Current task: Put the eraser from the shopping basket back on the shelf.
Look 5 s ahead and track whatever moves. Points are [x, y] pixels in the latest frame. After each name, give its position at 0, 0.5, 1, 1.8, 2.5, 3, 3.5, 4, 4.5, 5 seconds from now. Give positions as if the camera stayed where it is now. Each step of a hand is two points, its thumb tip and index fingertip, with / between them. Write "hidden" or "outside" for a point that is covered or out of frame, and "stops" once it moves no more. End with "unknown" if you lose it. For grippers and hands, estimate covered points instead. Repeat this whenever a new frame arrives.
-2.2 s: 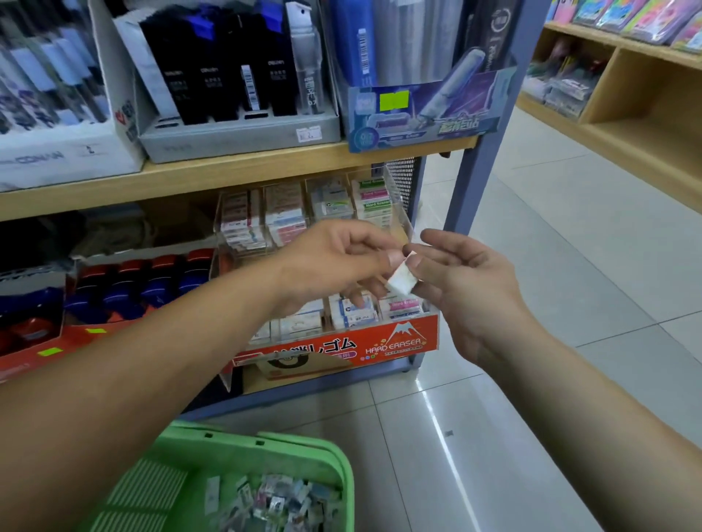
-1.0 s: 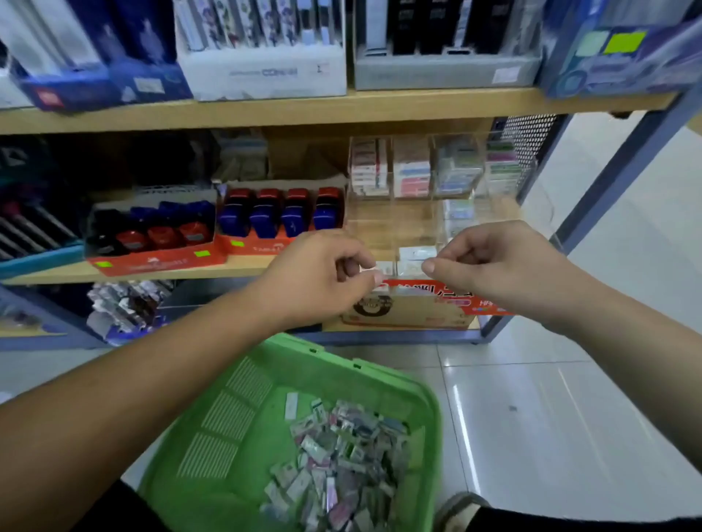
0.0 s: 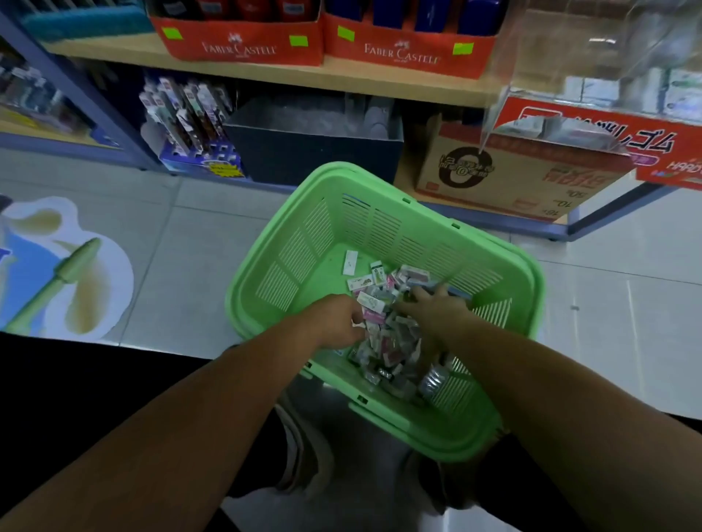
white sleeved eraser: hidden hidden hidden [360, 294] [398, 214] [496, 108] [594, 73] outside outside [686, 9]
white eraser with orange picture: hidden hidden hidden hidden [456, 224] [573, 106] outside outside outside outside
left hand: [367, 331]/[360, 318] [365, 329]/[360, 317] [378, 334]/[388, 271] [363, 305]/[361, 277] [419, 248]/[412, 221] [538, 162]/[539, 114] [623, 11]/[634, 42] outside outside outside
right hand: [418, 370]/[391, 302] [420, 346]/[404, 303] [418, 303]/[415, 297] [392, 308]/[401, 297] [426, 261]/[429, 241] [496, 118]/[498, 143] [638, 33]/[636, 55] outside outside outside

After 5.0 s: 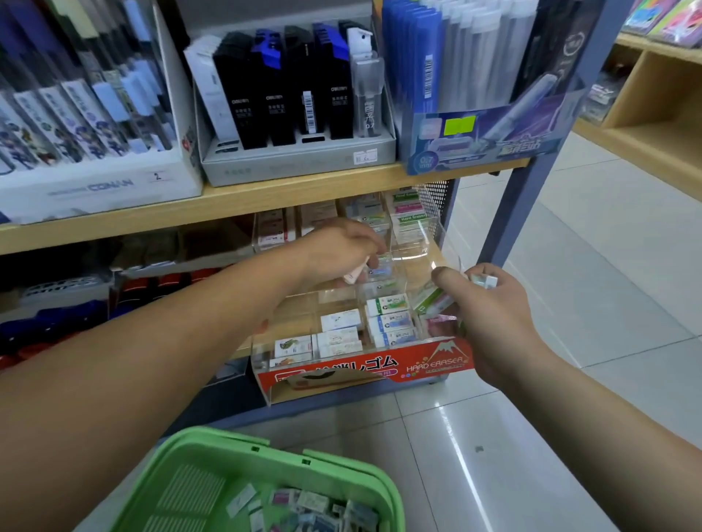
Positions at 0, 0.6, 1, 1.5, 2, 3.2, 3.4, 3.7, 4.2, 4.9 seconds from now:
white sleeved eraser: [355, 273] [300, 299] [293, 322] [301, 324] [296, 328] hidden hidden hidden hidden hidden
pink-label eraser: [438, 304] [353, 321] [338, 319] [342, 323] [347, 322] [375, 306] [371, 308] [363, 306] [395, 293] [445, 315]
green and white eraser: [427, 296] [340, 316] [321, 316] [326, 316] [332, 315] [418, 292] [419, 290] [415, 289] [450, 291] [497, 295]
white eraser with orange picture: [485, 281] [390, 286] [372, 285] [380, 291] [384, 291] [433, 292] [434, 290] [430, 289] [496, 266] [514, 299]
left hand: [375, 244]/[387, 253] [289, 293]/[306, 265] [285, 320]/[283, 312] [280, 336]/[276, 340] [287, 328]/[269, 353] [332, 320]/[343, 314] [326, 326]/[342, 331] [348, 297]/[355, 288] [393, 307]/[399, 289] [427, 305]/[437, 314]
right hand: [435, 265]/[447, 276] [339, 293]/[351, 286] [317, 294]/[338, 286] [326, 294]/[345, 295] [333, 293]/[355, 298] [376, 299]/[387, 284] [380, 296]/[385, 283] [375, 295]/[377, 284] [463, 263]/[473, 256] [498, 293]/[493, 276]

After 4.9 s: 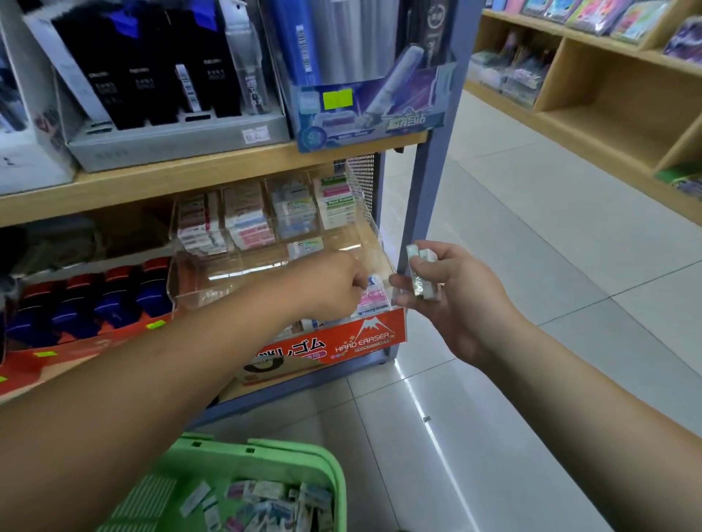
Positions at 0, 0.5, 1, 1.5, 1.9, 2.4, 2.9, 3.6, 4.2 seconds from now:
green and white eraser: [416, 270] [368, 259] [253, 282] [253, 288] [260, 293] [273, 300] [267, 304] [257, 311] [257, 311]
white eraser with orange picture: [429, 272] [408, 268] [315, 264] [306, 278] [311, 278] [323, 266] [234, 291] [228, 321] [223, 321]
left hand: [354, 285]/[366, 294] [359, 257]/[359, 250] [258, 268]/[266, 266] [233, 288]/[237, 272] [243, 291]/[241, 292] [249, 304]/[245, 315] [208, 300]/[216, 283] [202, 327]/[223, 305] outside
right hand: [414, 268]/[410, 252] [386, 252]/[391, 242] [291, 262]/[294, 247] [302, 274]/[294, 265] [311, 278]/[302, 268] [323, 265]/[318, 255] [229, 294]/[238, 283] [231, 300]/[229, 300] outside

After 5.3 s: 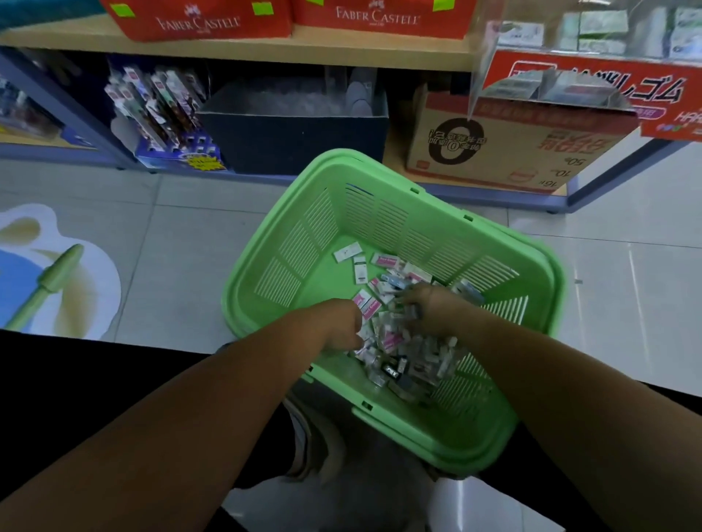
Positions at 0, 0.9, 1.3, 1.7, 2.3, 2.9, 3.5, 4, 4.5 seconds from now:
pink-label eraser: hidden hidden hidden hidden [392, 269] [428, 99] [477, 18] outside outside
white picture-sleeve eraser: hidden hidden hidden hidden hidden [463, 140] [499, 62] [552, 14] [542, 20]
pale blue eraser: hidden hidden hidden hidden hidden [492, 99] [551, 33] outside outside
clear-wrapped pinkish eraser: hidden hidden hidden hidden hidden [577, 153] [621, 63] [658, 25] [674, 14]
white eraser with blue stripe: hidden hidden hidden hidden hidden [601, 154] [644, 65] [668, 44] [691, 25]
left hand: [361, 341]/[355, 330] [400, 306]/[385, 285] [394, 304]/[384, 278] [401, 301]/[401, 272] [398, 279]/[394, 259] [480, 118]/[457, 107] [528, 22]/outside outside [552, 16]/[554, 5]
right hand: [403, 324]/[399, 300] [413, 270]/[417, 268] [418, 267]/[420, 277] [427, 290]/[439, 280] [437, 300]/[425, 283] [492, 107]/[488, 116] [554, 9]/[555, 26] outside outside

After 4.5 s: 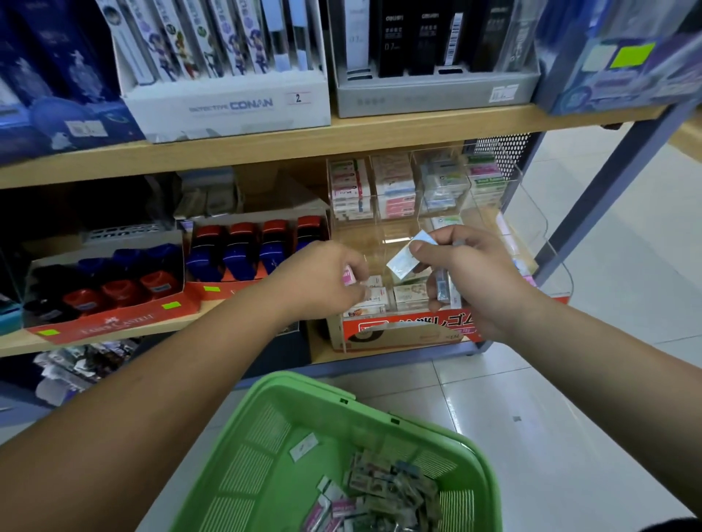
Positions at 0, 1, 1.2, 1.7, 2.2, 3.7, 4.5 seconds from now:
pink-label eraser: [349, 275] [438, 261] [493, 257] [546, 261] [533, 263] hidden hidden
pale blue eraser: [411, 255] [517, 240] [563, 239] [601, 251] [598, 245] [415, 245] [423, 295]
clear-wrapped pinkish eraser: [442, 286] hidden hidden hidden hidden [488, 272] [484, 270]
white eraser with blue stripe: [454, 292] hidden hidden hidden hidden [510, 248] [519, 255]
left hand: [373, 292]/[373, 282] [415, 261]/[420, 247] [467, 260]/[471, 248] [511, 251]/[529, 254] [513, 249]/[517, 251] [418, 252]/[428, 223] [419, 286]/[419, 284]
right hand: [413, 247]/[416, 250] [520, 227]/[535, 235] [567, 224]/[578, 231] [614, 238]/[616, 246] [614, 231]/[612, 241] [475, 279]/[459, 238] [476, 263]/[472, 241]

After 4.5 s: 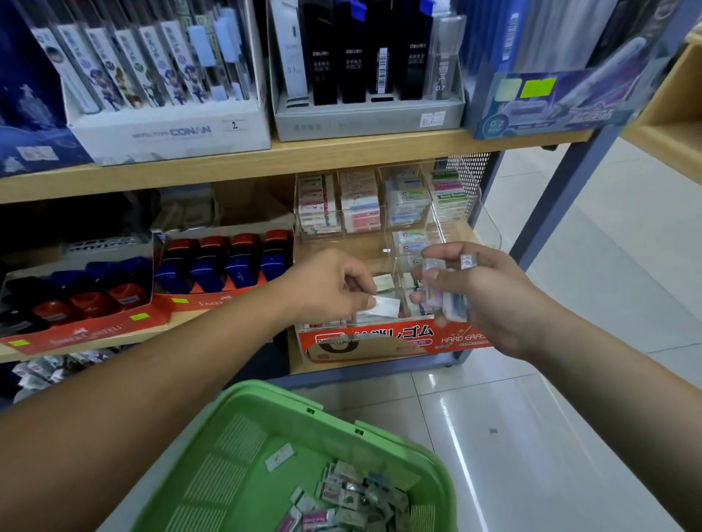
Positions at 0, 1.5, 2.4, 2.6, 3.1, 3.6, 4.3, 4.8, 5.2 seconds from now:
clear-wrapped pinkish eraser: [433, 283] [420, 233] [419, 241] stops
clear-wrapped bluish eraser: [453, 304] [480, 279] [437, 260] [406, 218] [419, 228] stops
white eraser with blue stripe: [466, 269] hidden [461, 233] [470, 239] [470, 243] [467, 244] [447, 265] [431, 303] [425, 315]
left hand: [376, 298]/[376, 296] [403, 224]/[417, 222] [430, 242]/[439, 231] [395, 209]/[399, 206] [407, 212]/[410, 216] [396, 227]/[409, 212] [407, 228]/[406, 238] [389, 274]/[397, 270] [324, 371]/[333, 365]
right hand: [426, 277]/[423, 255] [480, 231]/[468, 226] [441, 241]/[438, 231] [462, 233]/[452, 227] [472, 232]/[467, 227] [480, 240]/[469, 223] [454, 255]/[446, 252] [439, 298]/[420, 299] [358, 388]/[381, 389]

